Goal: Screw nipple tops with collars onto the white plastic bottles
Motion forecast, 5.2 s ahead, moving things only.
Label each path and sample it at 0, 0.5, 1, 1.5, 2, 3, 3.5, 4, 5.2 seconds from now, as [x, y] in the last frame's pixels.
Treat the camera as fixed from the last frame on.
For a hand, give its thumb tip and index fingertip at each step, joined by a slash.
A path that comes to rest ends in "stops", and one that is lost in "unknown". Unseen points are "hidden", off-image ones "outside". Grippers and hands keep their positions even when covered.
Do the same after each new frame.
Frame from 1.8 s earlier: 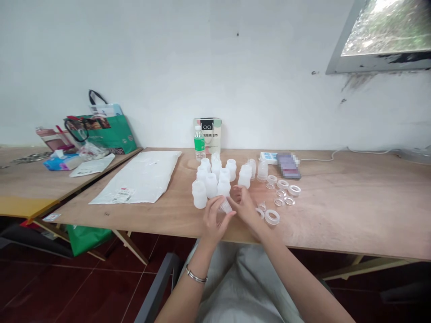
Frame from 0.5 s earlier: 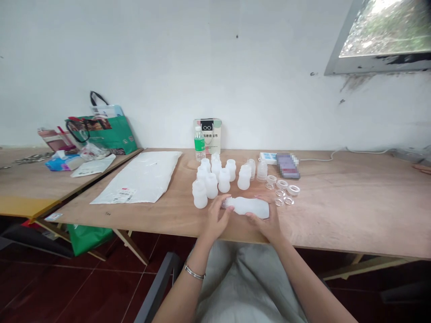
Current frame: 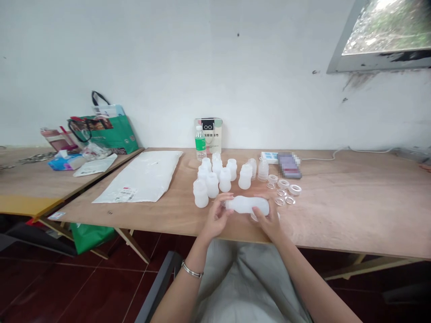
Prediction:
white plastic bottle: [252, 205] [251, 205] [254, 204] [255, 204] [255, 204] [256, 207] [255, 208] [254, 208] [214, 194]
clear nipple top with collar: [230, 205] [229, 204] [231, 203] [232, 202] [232, 203] [232, 206] [232, 208] [230, 208] [212, 180]
left hand: [233, 208]/[233, 199] [224, 202]/[224, 189] [230, 205]/[225, 190] [234, 209]/[225, 190] [233, 208]/[227, 191] [236, 209]/[235, 202] [237, 213]/[234, 204] [235, 213]/[232, 203] [212, 208]/[212, 201]
right hand: [254, 207]/[255, 199] [254, 205]/[255, 199] [257, 203]/[258, 196] [258, 202]/[258, 196] [258, 203]/[259, 196] [260, 203]/[258, 198] [260, 203]/[257, 199] [255, 207]/[254, 195] [213, 204]/[217, 198]

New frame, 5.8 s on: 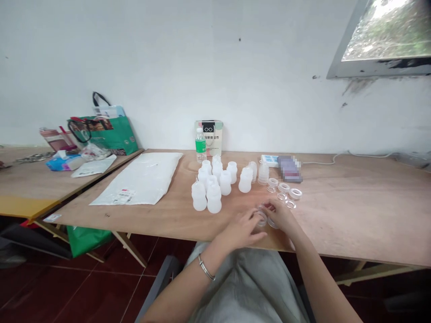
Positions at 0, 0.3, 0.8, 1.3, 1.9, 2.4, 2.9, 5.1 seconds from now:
translucent collar ring: [260, 219] [255, 202] [243, 177] [246, 182] [244, 189] [244, 189] [245, 188] [238, 181]
clear silicone nipple: [263, 209] [261, 187] [247, 177] [248, 181] hidden hidden [246, 185] [236, 182]
left hand: [265, 232]/[266, 221] [261, 205]/[259, 201] [245, 181]/[239, 171] [247, 182]/[244, 176] [250, 189]/[248, 179] [247, 186]/[245, 177] [246, 186]/[245, 175] [243, 191]/[233, 178]
right hand: [260, 206]/[264, 208] [261, 186]/[265, 188] [245, 181]/[246, 177] [251, 182]/[255, 178] [244, 181]/[238, 178] [245, 183]/[237, 183] [248, 186]/[238, 182] [235, 186]/[236, 177]

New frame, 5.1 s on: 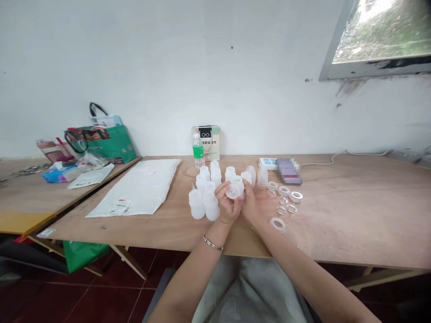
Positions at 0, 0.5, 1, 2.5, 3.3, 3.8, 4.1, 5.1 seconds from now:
white plastic bottle: [243, 184] [243, 198] [243, 203] [244, 197] [242, 203] [243, 203] [244, 201] [245, 198]
translucent collar ring: [235, 188] [238, 192] [238, 191] [240, 188] stops
clear silicone nipple: [232, 190] [236, 191] [236, 189] [239, 185] [241, 184] stops
left hand: [241, 198]/[230, 185] [242, 192]/[237, 183] [244, 192]/[244, 184] [244, 188]/[241, 178] [240, 187]/[244, 183] [242, 188]/[241, 179] [235, 184]/[239, 178] [241, 187]/[241, 182]
right hand: [233, 192]/[234, 182] [238, 204]/[240, 189] [234, 207]/[238, 188] [236, 202]/[244, 184] [234, 205]/[244, 182] [235, 204]/[246, 181] stops

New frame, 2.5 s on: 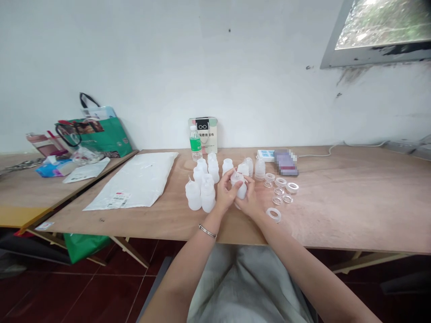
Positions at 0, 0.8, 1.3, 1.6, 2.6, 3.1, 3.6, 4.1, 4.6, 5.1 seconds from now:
white plastic bottle: [241, 188] [238, 195] [240, 194] [240, 193] [242, 189] [241, 188] [241, 190] [240, 201] [245, 200] [239, 201]
left hand: [240, 179]/[238, 170] [237, 179]/[241, 174] [239, 180]/[238, 171] [232, 175]/[236, 170] [238, 178]/[238, 173] stops
right hand: [233, 193]/[241, 176] [231, 196]/[241, 173] [232, 195]/[243, 173] [232, 195]/[244, 173] [233, 193]/[244, 172] [232, 194]/[241, 174] [232, 194]/[240, 174] [230, 193]/[236, 175] [235, 190]/[235, 183] [230, 199]/[234, 179]

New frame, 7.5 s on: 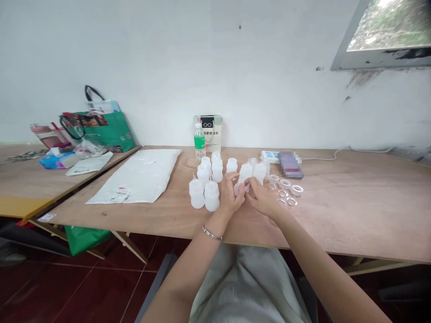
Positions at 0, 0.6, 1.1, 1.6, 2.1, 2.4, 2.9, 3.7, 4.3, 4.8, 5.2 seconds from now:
translucent collar ring: [280, 214] [280, 214] [275, 216] [255, 189] [251, 184] [254, 181] [251, 125] [243, 111] [239, 116] [240, 121] [242, 119]
clear silicone nipple: [281, 202] [281, 201] [281, 200] [264, 191] [254, 185] [254, 183] [246, 128] [237, 122] [233, 121] [235, 128] [236, 125]
left hand: [244, 184]/[241, 173] [248, 189]/[245, 178] [278, 225]/[275, 219] [261, 196]/[254, 184] [255, 190]/[251, 177] [248, 188]/[250, 179] [246, 134]/[244, 135] [229, 138]/[231, 139] [230, 133]/[223, 144] [233, 140]/[226, 150] [232, 139]/[227, 149]
right hand: [244, 190]/[243, 189] [280, 196]/[282, 194] [280, 195]/[283, 197] [258, 192]/[260, 185] [258, 188]/[262, 179] [255, 184]/[261, 176] [253, 133]/[252, 124] [245, 135]/[238, 119] [240, 133]/[233, 118] [247, 135]/[234, 127] [244, 132]/[235, 124]

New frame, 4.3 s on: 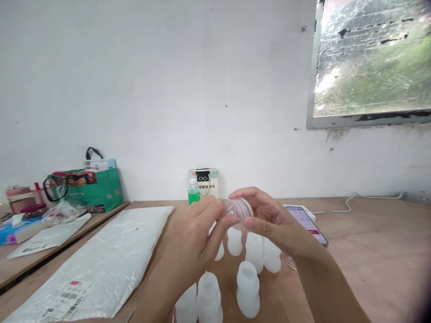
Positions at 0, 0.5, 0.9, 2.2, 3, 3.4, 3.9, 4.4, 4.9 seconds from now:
white plastic bottle: [248, 290] [248, 290] [248, 290] [248, 290] [234, 235] [244, 229] [247, 232] [248, 232] [244, 225]
translucent collar ring: [240, 213] [246, 223] [243, 214] [233, 233] [214, 227] [226, 218] [229, 224] [230, 224] [228, 215]
clear silicone nipple: [232, 211] [237, 222] [237, 213] [223, 231] [204, 224] [218, 216] [220, 219] [222, 221] [221, 210]
left hand: [230, 216]/[222, 230] [235, 227]/[226, 243] [233, 223]/[227, 240] [231, 247]/[232, 224] [218, 226]/[208, 239] [230, 253]/[232, 210] [227, 233]/[227, 211] [231, 245]/[240, 218] [234, 235]/[231, 207]
right hand: [243, 220]/[232, 198] [255, 228]/[233, 211] [248, 216]/[235, 203] [249, 297]/[258, 262] [235, 245]/[225, 224] [235, 247]/[231, 224] [239, 248]/[231, 223] [240, 249]/[231, 224] [236, 239]/[232, 217]

